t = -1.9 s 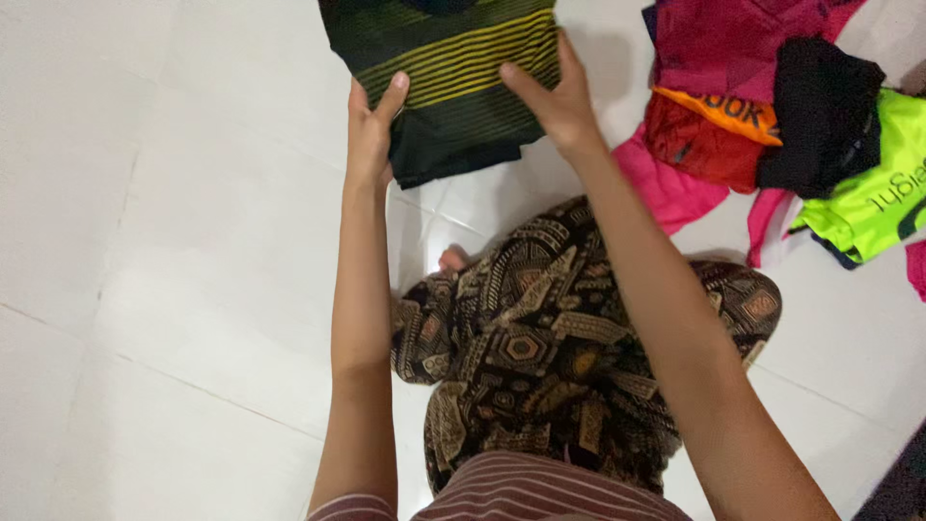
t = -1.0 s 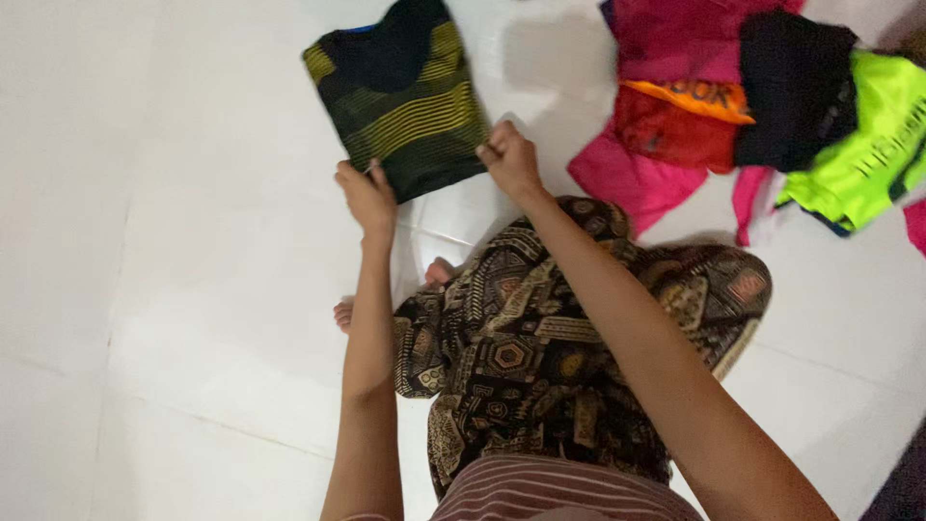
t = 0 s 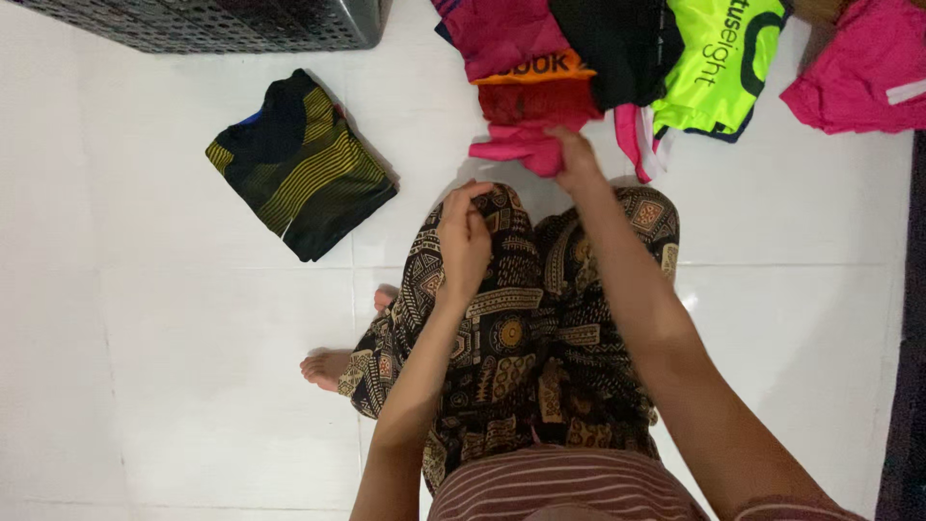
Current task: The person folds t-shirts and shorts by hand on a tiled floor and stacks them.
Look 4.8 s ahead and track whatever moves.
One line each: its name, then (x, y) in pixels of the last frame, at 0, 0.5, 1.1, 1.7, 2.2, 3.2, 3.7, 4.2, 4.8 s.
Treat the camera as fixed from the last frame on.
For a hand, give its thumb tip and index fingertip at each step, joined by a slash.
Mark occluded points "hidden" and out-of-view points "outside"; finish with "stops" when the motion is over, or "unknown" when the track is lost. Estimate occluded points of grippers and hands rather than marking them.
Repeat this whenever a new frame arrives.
pink jersey with white print: (532, 148) (698, 235) (595, 233) (542, 226) (493, 199) (564, 179) (555, 170) (537, 191) (507, 263)
left hand: (471, 210)/(487, 181) (562, 217)/(578, 208) (507, 143)/(530, 129) (459, 280)/(469, 262) (395, 227)/(417, 192) (572, 273)/(575, 229) (541, 219)/(540, 202) (415, 228)/(427, 215) (607, 263)/(615, 233)
right hand: (547, 126)/(544, 122) (742, 252)/(721, 232) (713, 404)/(682, 376) (553, 320)/(568, 260) (809, 202)/(815, 192) (623, 259)/(637, 209) (623, 267)/(634, 236) (740, 269)/(750, 249) (758, 275)/(757, 254)

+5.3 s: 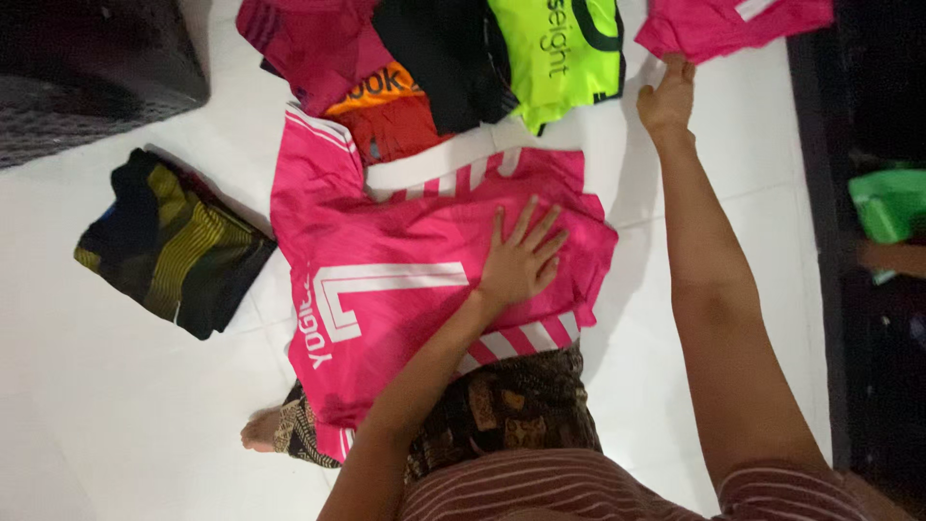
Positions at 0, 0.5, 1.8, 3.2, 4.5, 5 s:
pink shorts: (731, 23) outside (597, 391) (288, 468) (251, 419) (288, 418)
left hand: (557, 260)/(563, 232) (550, 253)/(544, 241) (408, 248)/(469, 238) (305, 419)/(293, 401) (240, 343)/(221, 303) (310, 307)/(265, 282)
right hand: (649, 87)/(666, 52) (727, 2)/outside (627, 353)/(609, 326) (437, 328)/(406, 325) (364, 346)/(336, 331) (445, 284)/(454, 241)

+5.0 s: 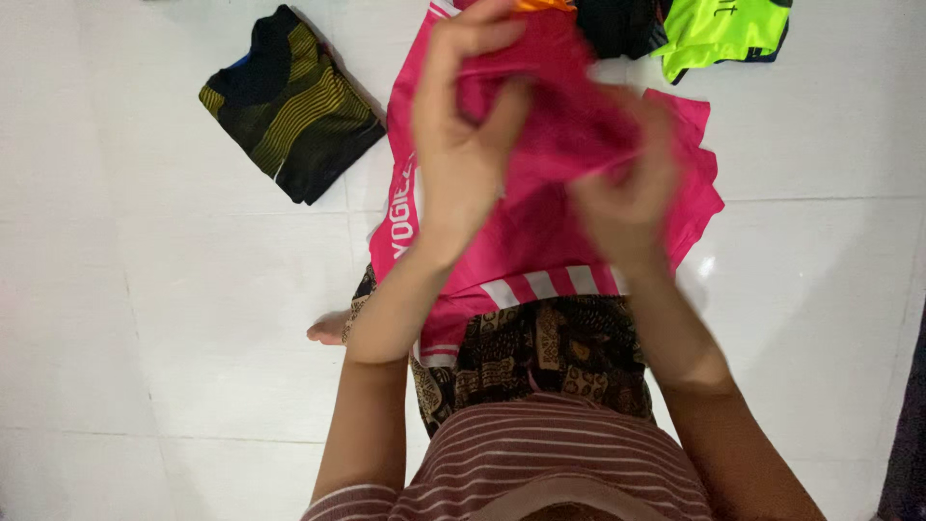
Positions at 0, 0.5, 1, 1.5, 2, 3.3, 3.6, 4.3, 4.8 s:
pink jersey with white print: (514, 253) (514, 253) (514, 253) (514, 253) (514, 253) (514, 253) (514, 253) (514, 253) (459, 282)
pink shorts: (550, 130) (799, 143) (533, 189) (541, 190) (570, 185) (524, 207) (528, 199) (534, 197) (554, 151)
left hand: (522, 89)/(513, 32) (636, 119)/(699, 62) (364, 190)/(381, 186) (413, 228)/(406, 212) (402, 212)/(394, 205) (402, 238)/(390, 226) (404, 197)/(364, 167) (395, 175)/(389, 184) (346, 314)/(364, 278)
right hand: (595, 151)/(634, 99) (828, 201)/(854, 211) (449, 278)/(432, 249) (652, 234)/(675, 220) (765, 221)/(771, 217) (652, 274)/(651, 275) (628, 141)/(640, 120) (660, 186)/(659, 171) (607, 314)/(610, 285)

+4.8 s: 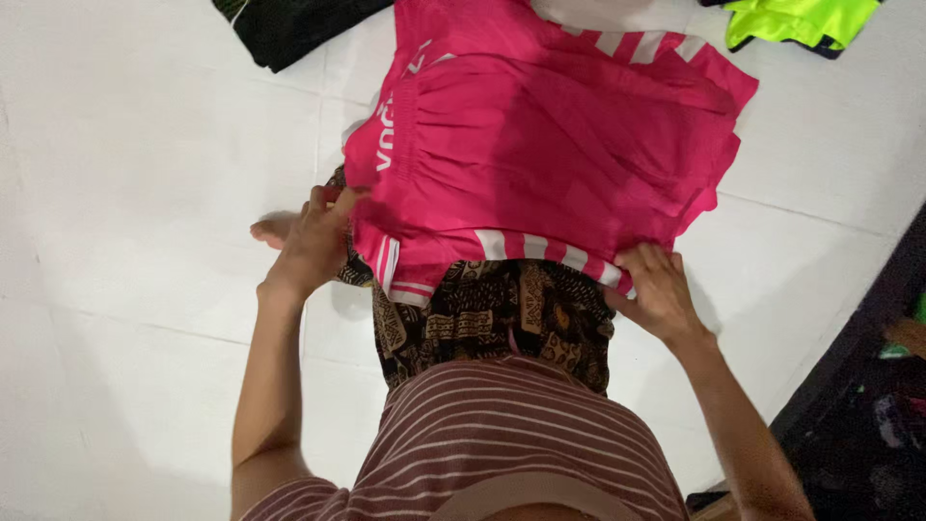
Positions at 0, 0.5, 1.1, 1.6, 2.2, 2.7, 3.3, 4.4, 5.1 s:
pink jersey with white print: (514, 243) (519, 167) (521, 143) (538, 146) (543, 148) (508, 136) (532, 118) (521, 134) (525, 154)
left hand: (339, 236)/(366, 199) (362, 70)/(381, 109) (319, 38)/(340, 38) (329, 100)/(334, 88) (346, 133)/(349, 124) (317, 122)/(322, 131) (382, 70)/(377, 46) (312, 51)/(322, 49) (357, 157)/(360, 159)
right hand: (608, 293)/(620, 266) (722, 217)/(713, 219) (744, 215)/(743, 205) (802, 232)/(793, 219) (817, 193)/(797, 201) (576, 46)/(575, 46) (706, 2)/outside (821, 217)/(829, 216) (446, 165)/(455, 126)

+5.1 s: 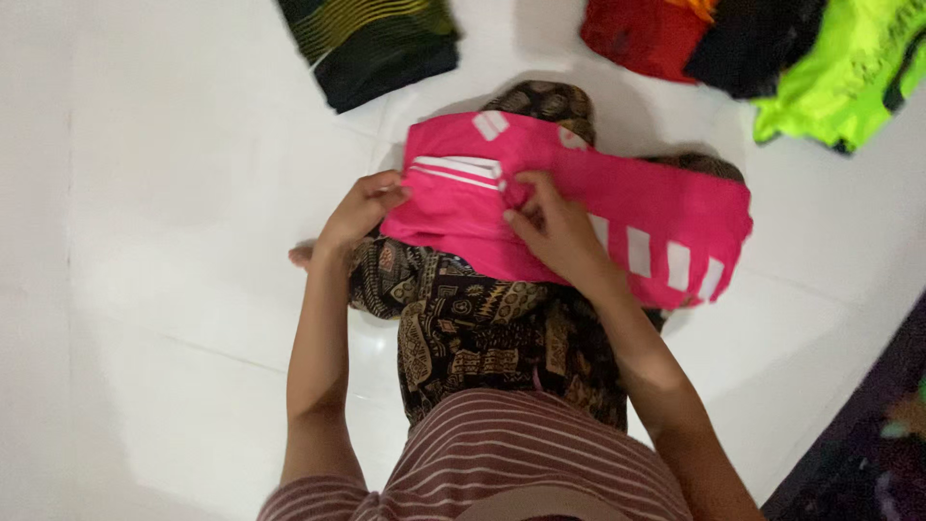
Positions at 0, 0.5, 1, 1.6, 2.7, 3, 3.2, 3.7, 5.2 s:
pink jersey with white print: (572, 210) (562, 204) (585, 212) (575, 206) (616, 204) (587, 204) (588, 202) (611, 205) (528, 173)
left hand: (410, 195)/(412, 197) (560, 177)/(564, 123) (647, 274)/(699, 213) (645, 264)/(694, 246) (618, 174)/(644, 197) (622, 225)/(630, 212) (614, 225)/(619, 188) (655, 303)/(666, 211) (479, 159)/(470, 166)
right hand: (504, 213)/(515, 179) (747, 252)/(749, 264) (778, 268)/(780, 284) (739, 276)/(681, 263) (643, 302)/(657, 260) (695, 246)/(724, 214) (664, 247)/(708, 213) (717, 280)/(739, 247) (546, 201)/(562, 167)

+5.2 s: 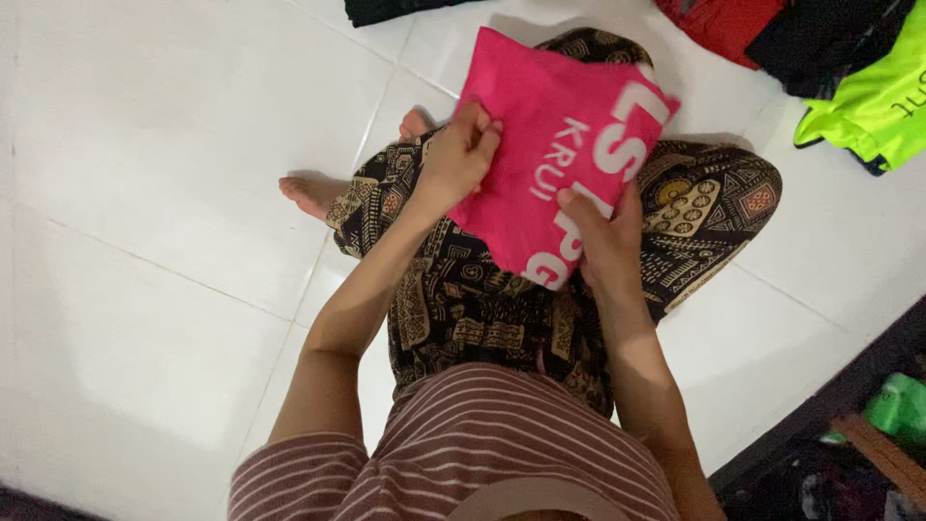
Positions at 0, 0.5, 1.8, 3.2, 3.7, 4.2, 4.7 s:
pink jersey with white print: (557, 152) (515, 181) outside outside stops
left hand: (498, 124)/(487, 129) (392, 129)/(465, 131) outside (612, 39)/(637, 50) (548, 32)/(651, 77) (533, 50)/(669, 92) (533, 46)/(664, 93)
right hand: (566, 186)/(587, 151) (522, 274)/(484, 241) outside (671, 109)/(661, 98) (632, 95)/(628, 82) (565, 111)/(571, 67) (558, 113)/(564, 78)

